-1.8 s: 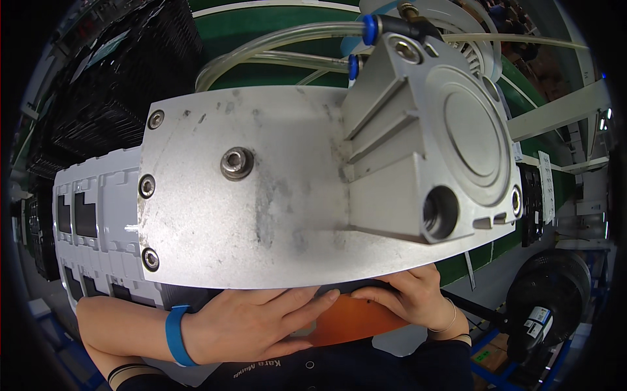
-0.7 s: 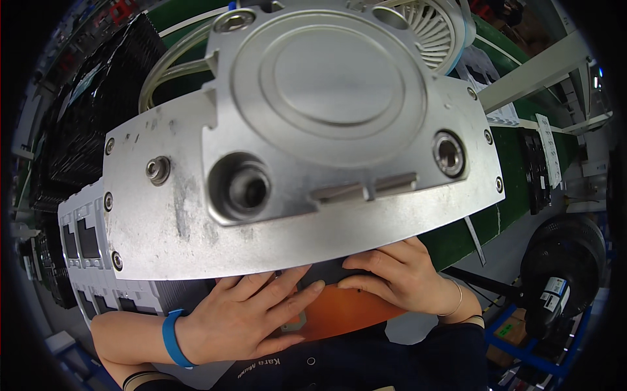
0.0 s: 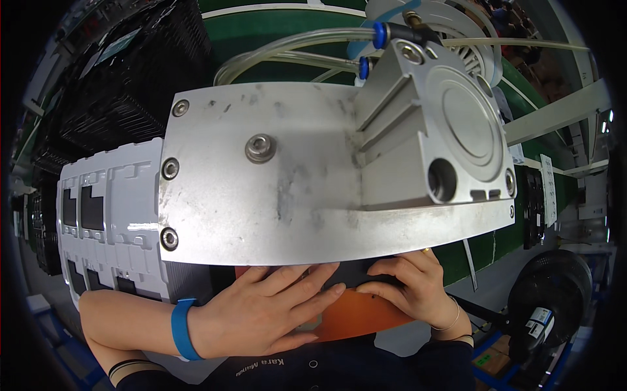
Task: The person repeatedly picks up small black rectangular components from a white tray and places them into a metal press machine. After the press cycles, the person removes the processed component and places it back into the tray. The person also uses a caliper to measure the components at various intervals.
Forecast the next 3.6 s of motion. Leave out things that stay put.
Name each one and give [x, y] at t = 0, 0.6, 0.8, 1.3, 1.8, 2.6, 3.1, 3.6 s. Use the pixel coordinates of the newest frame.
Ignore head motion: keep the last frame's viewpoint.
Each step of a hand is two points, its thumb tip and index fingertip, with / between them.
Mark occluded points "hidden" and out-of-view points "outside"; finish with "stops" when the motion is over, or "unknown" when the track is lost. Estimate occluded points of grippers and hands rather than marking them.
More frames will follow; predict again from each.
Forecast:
black L-shaped flat component: [351, 273] [362, 288] [305, 349] [298, 287] [302, 276] stops
silver digital caliper: [468, 258] [468, 258] [468, 258] [454, 219] [481, 256] [409, 283] [404, 292] [403, 287]
left hand: [314, 341]/[335, 293] [307, 318]/[323, 291] [298, 337]/[301, 334] [314, 320]/[328, 300] [322, 302]/[328, 289] stops
right hand: [359, 293]/[373, 272] [378, 301]/[387, 295] [348, 360]/[349, 361] [451, 233]/[459, 222] [466, 278]/[490, 250] [402, 298]/[422, 274] [400, 308]/[421, 287] [399, 307]/[418, 287]

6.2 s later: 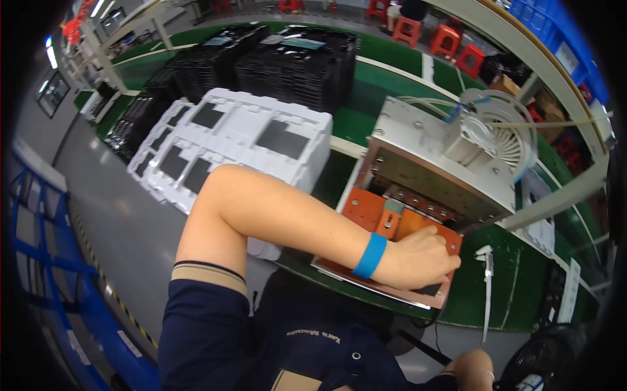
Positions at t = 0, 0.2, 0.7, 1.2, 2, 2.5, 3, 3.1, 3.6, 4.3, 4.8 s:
black L-shaped flat component: [428, 286] [424, 272] [405, 267] [401, 265] [400, 267] [399, 265] [399, 267] [401, 267] [409, 240] [408, 252] [406, 256]
left hand: [438, 282]/[435, 267] [416, 266]/[427, 255] [351, 308]/[391, 275] [352, 308]/[389, 279] [355, 306]/[390, 279] [352, 305]/[390, 278] [352, 306]/[389, 278] [350, 309]/[389, 278] [364, 303]/[396, 254] [359, 305]/[392, 262] [358, 305]/[389, 264]
right hand: outside [418, 308]/[446, 278] [407, 264]/[409, 246] [407, 254]/[413, 237] [408, 262]/[404, 242] [411, 260]/[406, 240] [413, 260]/[415, 238] [410, 266]/[424, 242] [407, 266]/[419, 245] [404, 272]/[417, 249] [403, 273]/[418, 250]

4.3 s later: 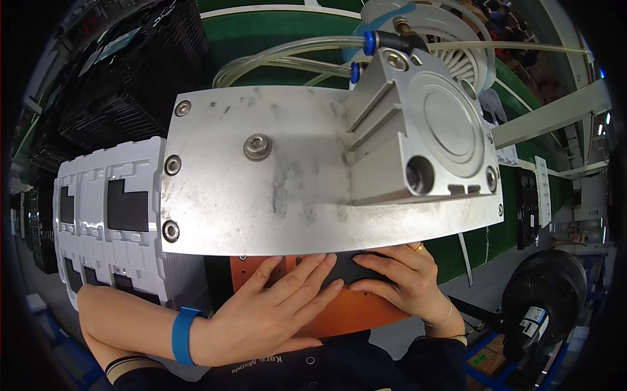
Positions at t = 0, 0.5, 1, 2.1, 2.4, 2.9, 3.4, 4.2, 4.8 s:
black L-shaped flat component: [349, 267] [349, 272] [348, 274] [146, 230] [99, 192] [90, 208] stops
black L-shaped flat component: [95, 278] [95, 278] [95, 278] [95, 278] [95, 278] [119, 292] [180, 301] [348, 286] [342, 286]
left hand: [317, 346]/[334, 287] [316, 345]/[331, 288] [316, 346]/[330, 289] [131, 237]/[137, 220] [85, 185]/[85, 174] [122, 268]/[113, 267] [278, 350]/[230, 329] [302, 332]/[330, 306] [306, 340]/[333, 308]
right hand: [354, 289]/[361, 260] [353, 289]/[363, 261] [353, 289]/[361, 262] [314, 323]/[329, 273] [265, 337]/[251, 317] [232, 346]/[211, 334] [430, 273]/[443, 255] [350, 293]/[347, 271] [350, 274]/[348, 261]

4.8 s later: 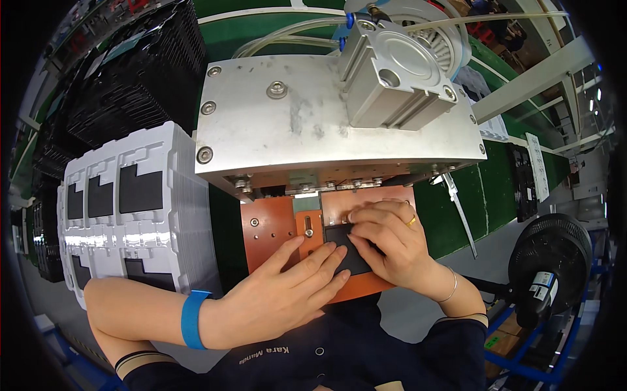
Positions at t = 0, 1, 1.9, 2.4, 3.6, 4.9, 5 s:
black L-shaped flat component: [349, 249] [354, 251] [350, 230] [353, 234] [351, 244] [369, 233] [373, 255]
left hand: [319, 313]/[342, 275] [323, 321]/[344, 275] [325, 312]/[337, 253] [325, 312]/[336, 253] [320, 316]/[332, 258] [326, 265]/[332, 236] [315, 243]/[319, 231]
right hand: [356, 240]/[353, 224] [365, 277]/[367, 242] [361, 254]/[362, 228] [360, 255]/[362, 227] [359, 256]/[363, 228] [379, 242]/[392, 224] [371, 257]/[389, 244]

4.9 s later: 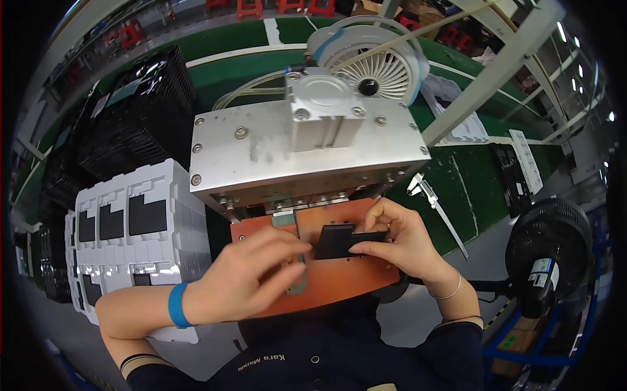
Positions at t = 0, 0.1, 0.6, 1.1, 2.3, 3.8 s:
black L-shaped flat component: [341, 241] [340, 257] [281, 264] [278, 251] [279, 255] [116, 267]
silver digital caliper: [434, 203] [434, 203] [434, 203] [451, 213] [379, 254] [451, 205]
left hand: [302, 270]/[305, 245] [289, 251]/[296, 243] [302, 291]/[307, 282] [301, 264]/[304, 258] [300, 272]/[305, 268] [119, 280]/[120, 259]
right hand: [353, 250]/[362, 232] [344, 262]/[358, 249] [439, 205]/[444, 187] [448, 223]/[456, 198] [373, 260]/[381, 230] [454, 209]/[460, 190]

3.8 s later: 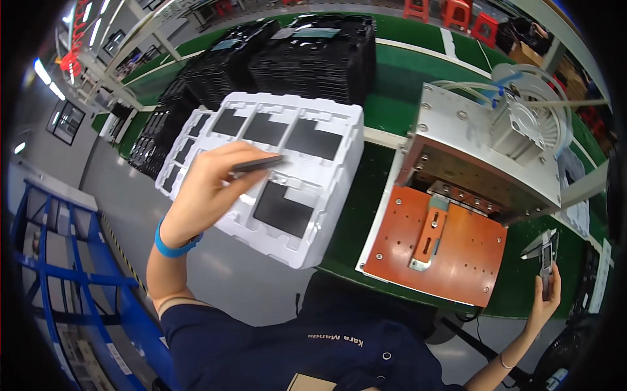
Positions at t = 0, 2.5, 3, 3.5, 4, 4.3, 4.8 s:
black L-shaped flat component: [257, 164] [233, 181] stops
black L-shaped flat component: [283, 210] [453, 253] [449, 257] [449, 256] [449, 256] [449, 255] [448, 261]
silver digital caliper: [547, 266] [531, 245] stops
left hand: [258, 174]/[276, 157] [394, 281]/[413, 265] [395, 310]/[435, 273] [397, 309]/[435, 274] [396, 309]/[435, 274] [397, 307]/[435, 273] [396, 312]/[434, 272]
right hand: [540, 279]/[552, 264] [446, 273]/[456, 250] [456, 252]/[453, 231] [458, 250]/[457, 230] [459, 256]/[458, 244] [459, 252]/[456, 231] [448, 285]/[461, 257]

